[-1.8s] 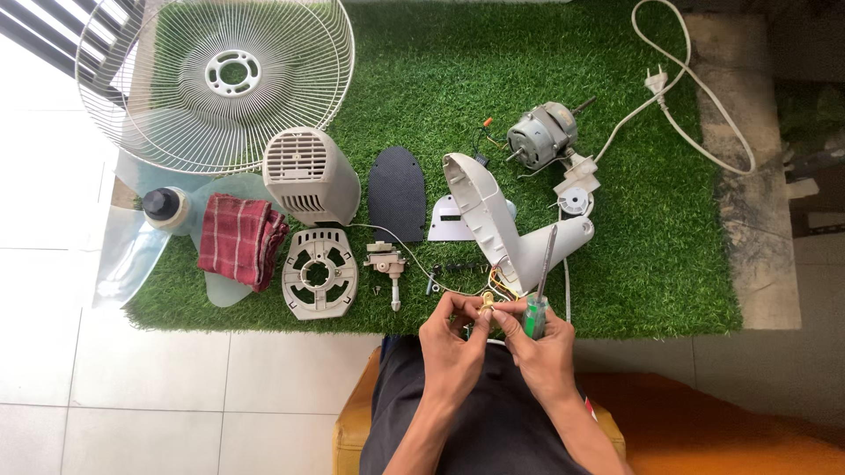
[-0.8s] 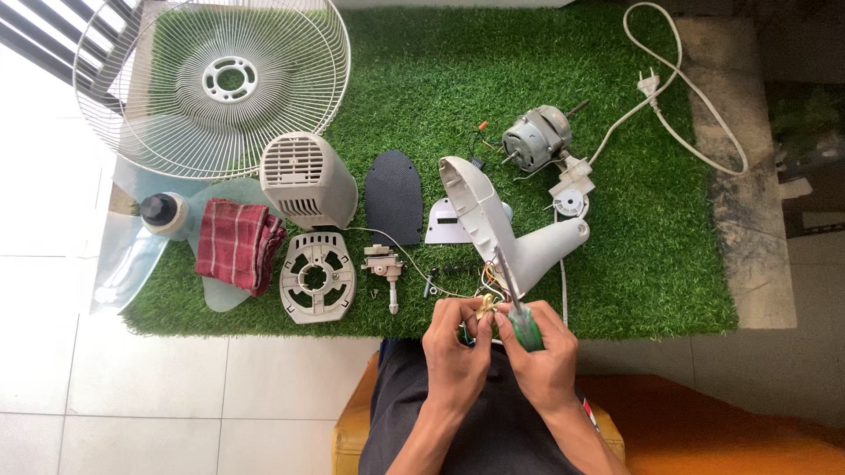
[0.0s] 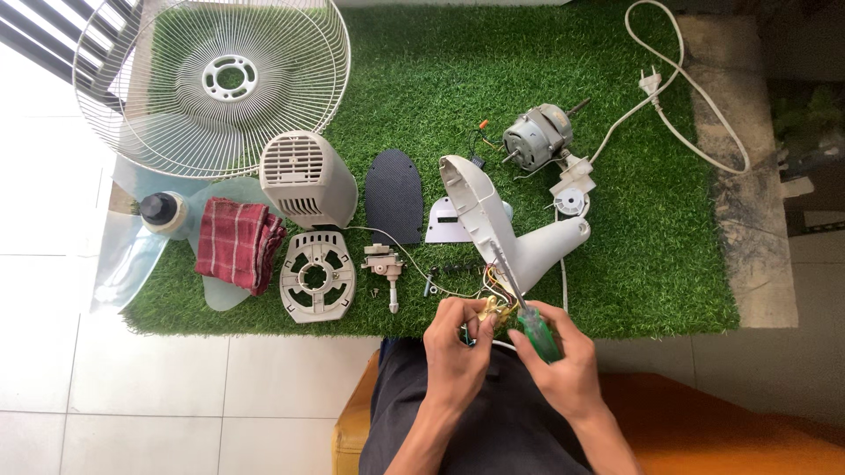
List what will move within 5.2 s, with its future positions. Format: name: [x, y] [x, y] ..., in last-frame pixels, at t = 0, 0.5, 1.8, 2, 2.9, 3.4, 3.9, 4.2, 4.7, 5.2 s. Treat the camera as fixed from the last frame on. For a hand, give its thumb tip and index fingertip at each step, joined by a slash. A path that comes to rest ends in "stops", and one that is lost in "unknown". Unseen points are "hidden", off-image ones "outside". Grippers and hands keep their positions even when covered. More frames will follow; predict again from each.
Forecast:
green-handled screwdriver: [526, 313] [555, 363] [561, 372] [562, 369] [566, 365] [560, 366] [562, 368] [566, 368] [562, 368] [553, 371]
left hand: [492, 318]/[481, 310] [478, 308]/[468, 303] [484, 314]/[467, 332] [481, 315]/[463, 333] [481, 317]/[463, 333] [479, 317]/[467, 323] [482, 315]/[471, 314] [481, 315]/[462, 332] [474, 329]/[463, 337] [481, 311]/[468, 314]
right hand: [512, 334]/[523, 307] [559, 388]/[559, 350] [565, 396]/[568, 364] [578, 388]/[572, 369] [579, 388]/[579, 374] [563, 387]/[577, 368] [568, 382]/[571, 363] [567, 391]/[576, 355] [560, 388]/[568, 379] [553, 397]/[561, 380]

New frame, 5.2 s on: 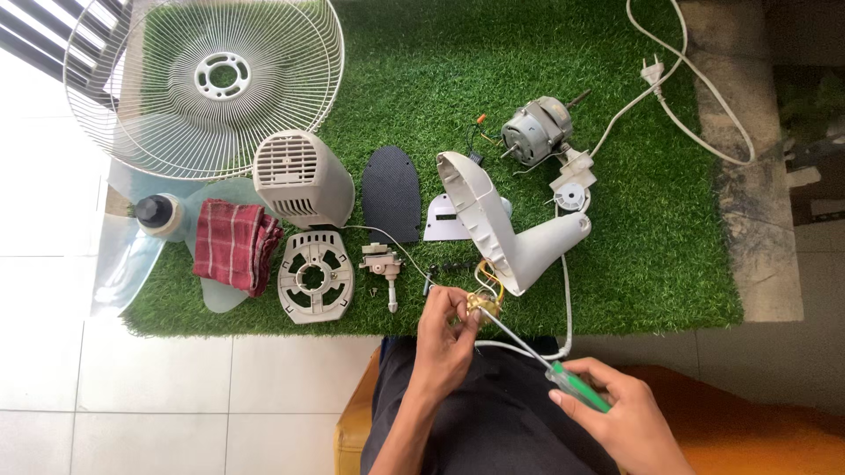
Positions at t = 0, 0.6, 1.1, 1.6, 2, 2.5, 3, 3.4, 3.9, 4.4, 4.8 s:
green-handled screwdriver: [553, 371] [563, 374] [562, 379] [557, 386] [554, 393] [547, 388] [538, 395] [547, 394] [548, 401] [554, 395] [539, 394]
left hand: [480, 311]/[467, 315] [487, 317]/[483, 295] [485, 315]/[485, 292] [486, 316]/[485, 292] [484, 321]/[485, 297] [480, 319]/[480, 294] [476, 323]/[476, 302] [479, 325]/[479, 302] [487, 325]/[486, 302] [483, 324]/[484, 301] [476, 319]/[476, 295]
right hand: [554, 397]/[562, 379] [562, 397]/[573, 369] [559, 400]/[565, 379] [561, 405]/[557, 392] [557, 403]/[564, 379] [566, 395]/[541, 407] [537, 418]/[527, 408] [540, 411]/[554, 398] [564, 394]/[535, 412] [553, 414]/[555, 384] [549, 400]/[531, 392]

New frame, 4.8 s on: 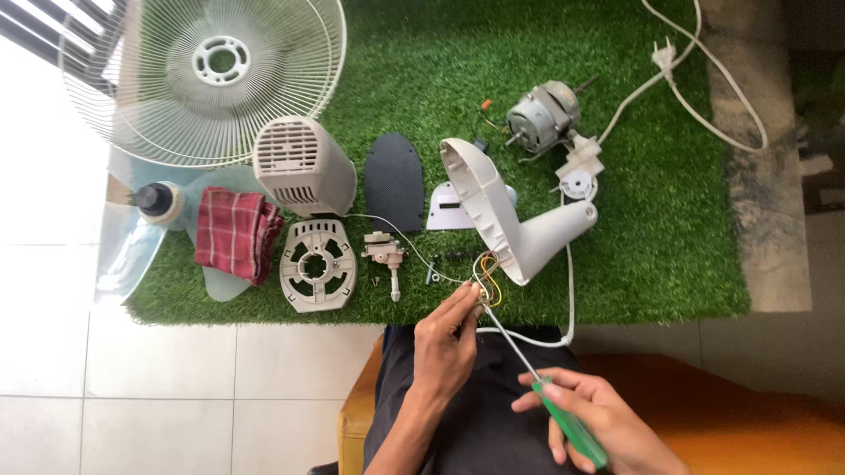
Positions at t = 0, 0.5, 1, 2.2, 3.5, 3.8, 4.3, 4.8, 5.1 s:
green-handled screwdriver: [540, 384] [555, 379] [552, 374] [582, 327] [557, 324] [543, 337] [555, 337] [565, 344] [571, 341]
small yellowish rotary switch with wires: [479, 300] [483, 304] [480, 303] [489, 318] [494, 323] [480, 323] [481, 318] [487, 322] [487, 324]
left hand: [477, 310]/[477, 286] [482, 318]/[480, 293] [480, 308]/[480, 284] [480, 298]/[499, 291] [483, 303]/[497, 300] [466, 291]/[478, 302] [471, 290]/[496, 297] [475, 290]/[502, 306] [481, 292]/[504, 309]
right hand: [551, 391]/[533, 382] [554, 395]/[547, 378] [562, 386]/[542, 338] [657, 344]/[672, 311] [610, 343]/[623, 313] [581, 380]/[589, 357] [591, 385]/[588, 357] [601, 389]/[595, 358] [610, 375]/[607, 350]

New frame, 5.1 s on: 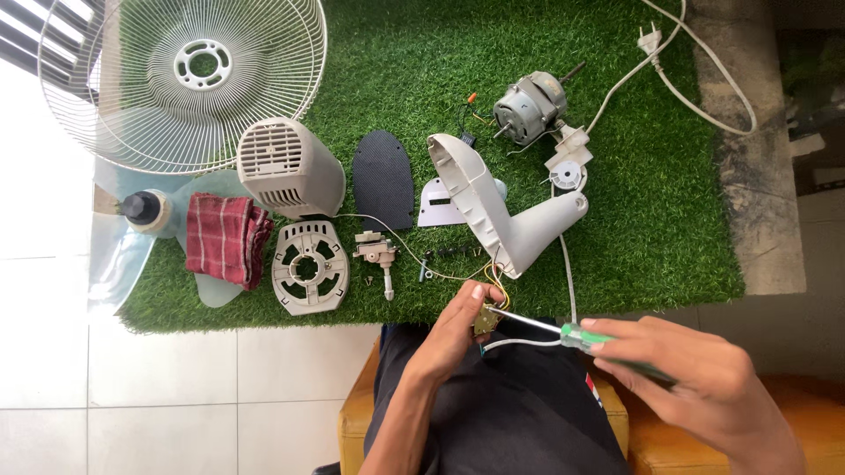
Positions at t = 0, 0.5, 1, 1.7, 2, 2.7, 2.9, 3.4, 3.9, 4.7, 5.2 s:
green-handled screwdriver: [568, 334] [562, 324] [563, 332] [566, 322] [569, 331] [578, 327] [575, 336] [576, 336] [572, 343] [559, 352] [536, 308]
left hand: [477, 287]/[501, 303] [465, 282]/[491, 294] [473, 287]/[496, 299] [468, 282]/[491, 286] [466, 276]/[498, 279] [474, 284]/[507, 287] [466, 279]/[505, 281] [472, 287]/[509, 289] [474, 282]/[511, 288] [465, 278]/[493, 289] [480, 289]/[494, 306]
right hand: [607, 368]/[603, 343] [594, 351]/[595, 324] [594, 360]/[588, 330] [597, 334]/[589, 318] [593, 366]/[595, 327] [609, 337]/[596, 328] [596, 362]/[595, 334] [595, 359]/[591, 331] [580, 367]/[582, 339] [568, 377]/[573, 342] [523, 338]/[521, 334]

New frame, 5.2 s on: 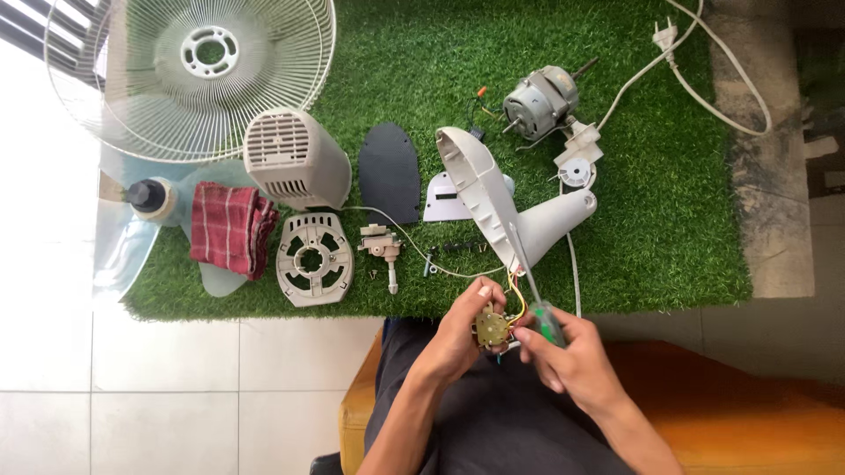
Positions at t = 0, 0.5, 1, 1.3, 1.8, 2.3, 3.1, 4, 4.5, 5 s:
small yellowish rotary switch with wires: [491, 329] [496, 337] [498, 333] [500, 335] [501, 339] [501, 342] [495, 329] [505, 323] stops
left hand: [483, 286]/[497, 303] [488, 284]/[505, 316] [487, 280]/[505, 314] [489, 287]/[508, 316] [494, 288]/[510, 313] [490, 286]/[518, 318] [493, 330]/[497, 301] [515, 345]/[505, 299] [509, 344]/[504, 313] [514, 339]/[508, 315]
right hand: [525, 336]/[523, 332] [519, 335]/[519, 335] [529, 333]/[522, 327] [529, 329]/[520, 323] [518, 333]/[520, 329] [521, 336]/[517, 330] [513, 320]/[504, 312] [513, 353]/[509, 306] stops

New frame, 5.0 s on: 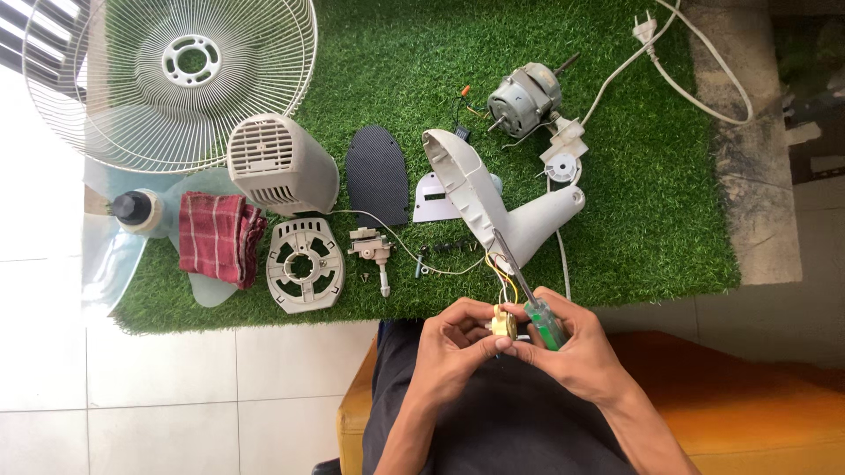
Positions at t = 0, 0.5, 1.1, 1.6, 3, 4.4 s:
green-handled screwdriver: [535, 306] [580, 308] [607, 343] [624, 341] [609, 353] [628, 333]
small yellowish rotary switch with wires: [503, 325] [502, 323] [503, 326] [503, 334] [503, 345] [499, 329]
left hand: [506, 339]/[500, 315] [513, 347]/[498, 313] [511, 348]/[504, 311] [510, 360]/[506, 320] [501, 372]/[499, 336] [496, 336]/[499, 315]
right hand: [504, 348]/[500, 310] [576, 331]/[561, 304] [607, 369]/[598, 328] [634, 365]/[617, 319] [621, 379]/[602, 376] [653, 363]/[618, 304]

